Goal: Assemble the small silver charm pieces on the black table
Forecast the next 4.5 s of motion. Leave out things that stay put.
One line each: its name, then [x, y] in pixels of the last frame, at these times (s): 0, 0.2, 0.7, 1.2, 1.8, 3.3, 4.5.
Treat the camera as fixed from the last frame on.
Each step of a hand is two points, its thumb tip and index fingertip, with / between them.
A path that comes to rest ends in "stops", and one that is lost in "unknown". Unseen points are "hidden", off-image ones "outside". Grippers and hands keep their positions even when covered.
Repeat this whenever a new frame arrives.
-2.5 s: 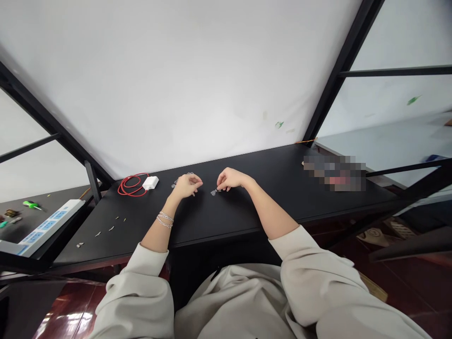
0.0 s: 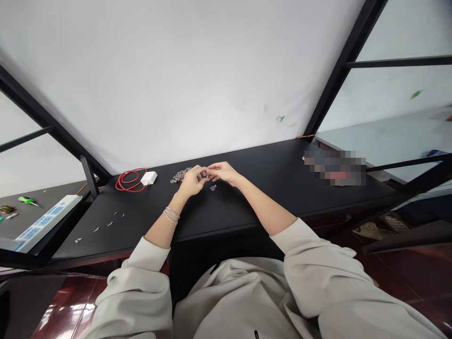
small silver charm piece: [213, 187] [213, 187] [213, 187] [214, 189] [210, 184] [208, 178] [205, 176]
left hand: [207, 178]/[209, 172] [206, 178]/[210, 172] [209, 179]/[209, 170] [215, 188]/[209, 179] [210, 185]/[209, 181] [208, 180]/[208, 178] [211, 176]/[206, 179]

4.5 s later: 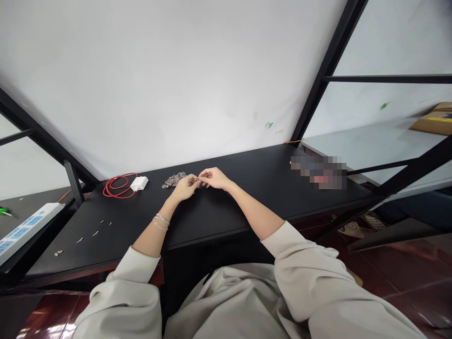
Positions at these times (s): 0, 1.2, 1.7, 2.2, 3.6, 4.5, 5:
left hand: [202, 181]/[198, 183] [176, 176]/[173, 175] [131, 188]/[128, 184] unknown

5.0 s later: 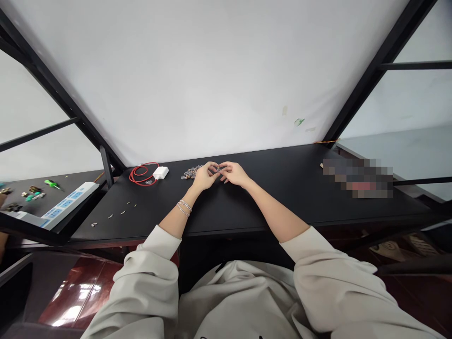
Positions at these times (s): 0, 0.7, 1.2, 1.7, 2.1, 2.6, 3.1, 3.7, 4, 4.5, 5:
right hand: [221, 173]/[217, 168] [221, 172]/[218, 170] [221, 172]/[218, 168] [221, 172]/[216, 164] [222, 171]/[216, 165] [222, 167]/[222, 169] [219, 166]/[222, 171] [220, 167]/[221, 170] [228, 161]/[227, 163] [225, 163]/[223, 162] [227, 167]/[226, 165]

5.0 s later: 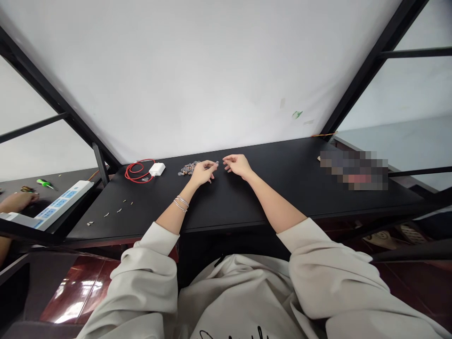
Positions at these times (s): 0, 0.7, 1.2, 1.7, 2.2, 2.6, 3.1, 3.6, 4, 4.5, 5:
small silver charm piece: hidden hidden hidden hidden hidden [199, 171] [206, 170] [213, 173] [214, 173] [217, 169] [219, 167]
left hand: [219, 165]/[216, 167] [214, 171]/[214, 172] [216, 167]/[216, 168] [216, 169]/[214, 167] [208, 167]/[208, 164] [195, 169]/[196, 166] [202, 172]/[203, 172] [211, 172]/[212, 172] [211, 173]/[213, 174] [211, 172]/[212, 174] [215, 174]/[216, 174]
right hand: [225, 162]/[223, 160] [235, 164]/[234, 162] [217, 169]/[215, 165] [216, 166]/[215, 166] [220, 167]/[217, 168] [220, 169]/[214, 166] [221, 165]/[218, 163] [215, 174]/[216, 172] [216, 175]/[216, 173] [219, 172]/[220, 168] [223, 167]/[219, 163]

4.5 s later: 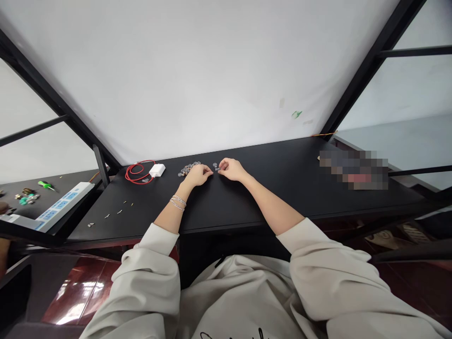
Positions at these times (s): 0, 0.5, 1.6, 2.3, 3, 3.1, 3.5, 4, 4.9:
left hand: [211, 172]/[212, 175] [215, 175]/[216, 175] [215, 177]/[217, 177] [216, 171]/[215, 173] [203, 166]/[204, 167] [199, 165]/[199, 166] [194, 166]/[194, 167] [196, 167]/[196, 168] [194, 172]/[195, 169]
right hand: [219, 172]/[220, 169] [223, 168]/[219, 164] [221, 171]/[216, 169] [218, 171]/[216, 170] [236, 157]/[236, 157] [240, 159]/[238, 158] [239, 165]/[235, 163] [239, 165]/[235, 163] [244, 156]/[242, 154]

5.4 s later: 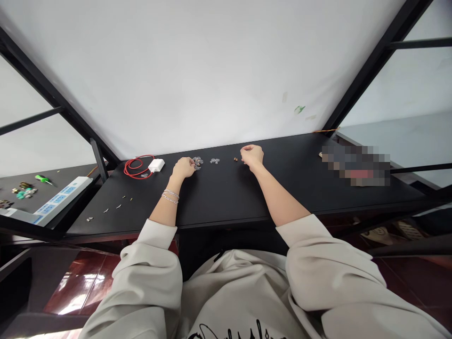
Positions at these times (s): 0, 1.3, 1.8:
small silver charm piece: [194, 164] [213, 162] [211, 162]
left hand: [193, 167]/[195, 165] [217, 161]/[212, 162] [211, 161]/[209, 163]
right hand: [242, 153]/[241, 151] [212, 165]/[214, 164] [211, 164]/[212, 163]

